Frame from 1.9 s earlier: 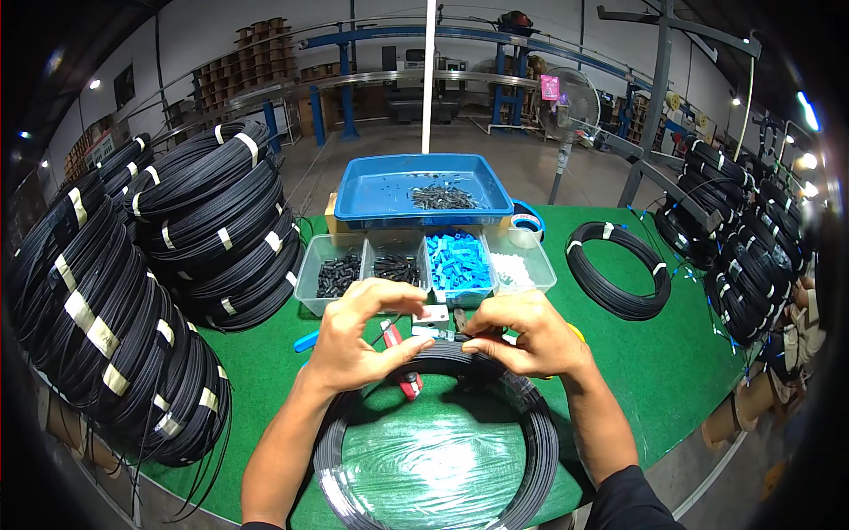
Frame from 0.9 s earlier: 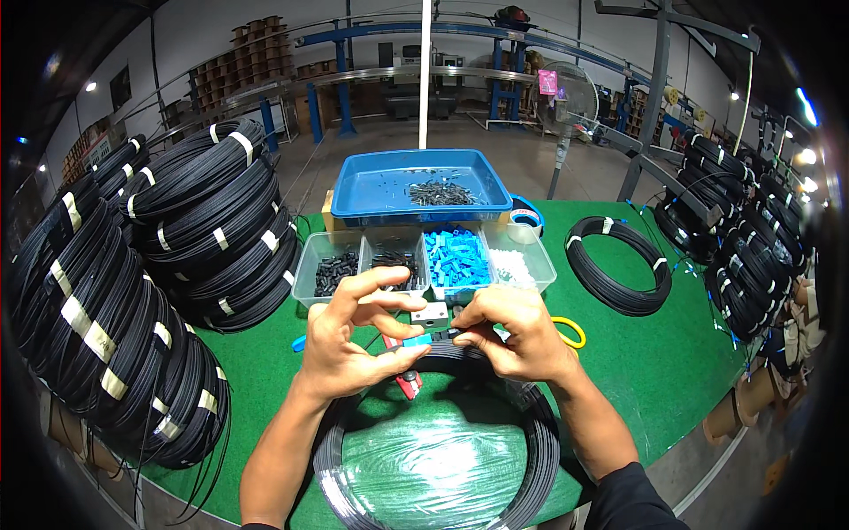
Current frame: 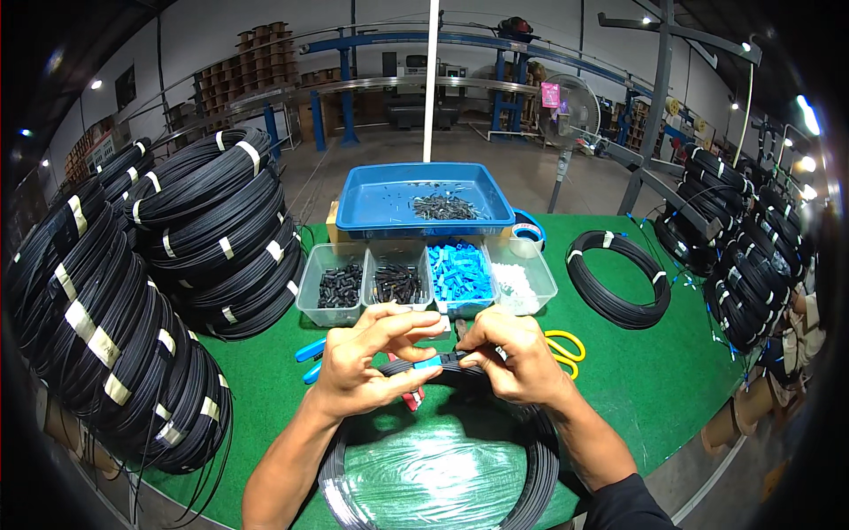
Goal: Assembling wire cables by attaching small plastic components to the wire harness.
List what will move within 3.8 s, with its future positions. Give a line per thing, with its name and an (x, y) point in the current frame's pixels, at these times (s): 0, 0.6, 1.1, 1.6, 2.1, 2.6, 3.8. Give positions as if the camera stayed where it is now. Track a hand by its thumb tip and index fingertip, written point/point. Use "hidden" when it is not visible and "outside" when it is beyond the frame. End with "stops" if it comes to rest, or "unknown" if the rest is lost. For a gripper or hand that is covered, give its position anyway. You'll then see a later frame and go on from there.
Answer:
black cable end with blue connector: (436, 360) (432, 356) (440, 346) (552, 260) (558, 264) (555, 260) (548, 261)
left hand: (432, 371)/(432, 313) (425, 367)/(417, 289) (420, 357)/(412, 289) (492, 280)/(500, 276) (503, 290)/(509, 292) (507, 284)/(513, 287) (514, 289)/(514, 288)
right hand: (463, 360)/(469, 350) (460, 367)/(466, 353) (465, 350)/(467, 335) (556, 271)/(560, 276) (560, 280)/(566, 284) (557, 278)/(561, 280) (552, 278)/(557, 282)

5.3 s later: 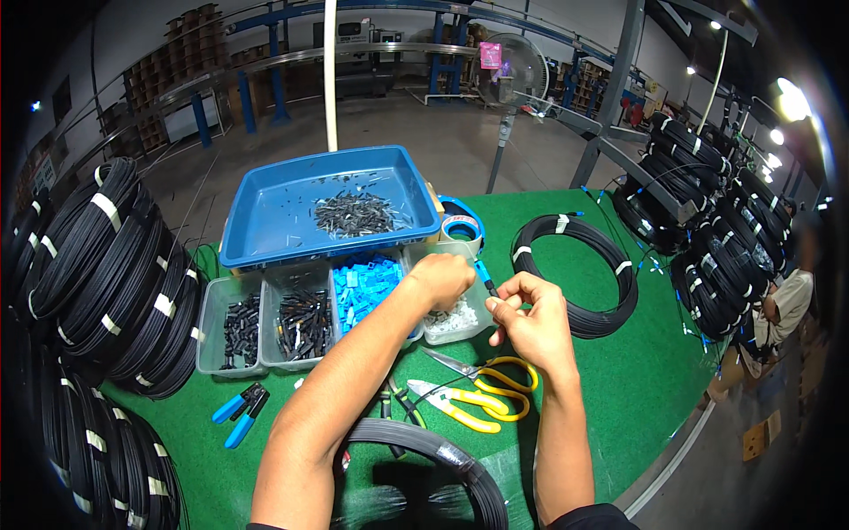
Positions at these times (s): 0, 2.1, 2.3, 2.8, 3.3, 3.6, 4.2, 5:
black cable end with blue connector: (486, 278) (348, 408) (348, 406) (347, 404) (344, 402) (347, 405) (346, 413) (332, 401)
left hand: (450, 296)/(453, 292) (307, 420)/(301, 404) (311, 415)/(300, 401) (306, 409)/(296, 397) (309, 413)/(302, 401) (304, 413)/(300, 400) (303, 414)/(308, 412) (306, 417)/(295, 393)
right hand: (492, 303)/(499, 304) (383, 416)/(378, 400) (382, 414)/(378, 400) (383, 415)/(377, 398) (381, 409)/(376, 394) (385, 407)/(378, 393) (384, 415)/(367, 405) (375, 404)/(362, 393)

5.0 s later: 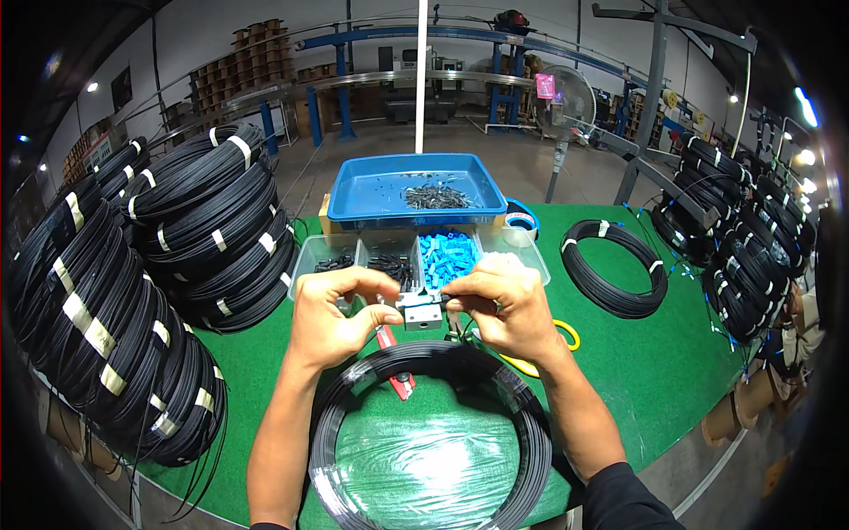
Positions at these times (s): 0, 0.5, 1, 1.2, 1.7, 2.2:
black cable end with blue connector: (423, 299) (410, 306) stops
left hand: (397, 316)/(395, 292) (405, 312)/(396, 259) (403, 314)/(388, 252) stops

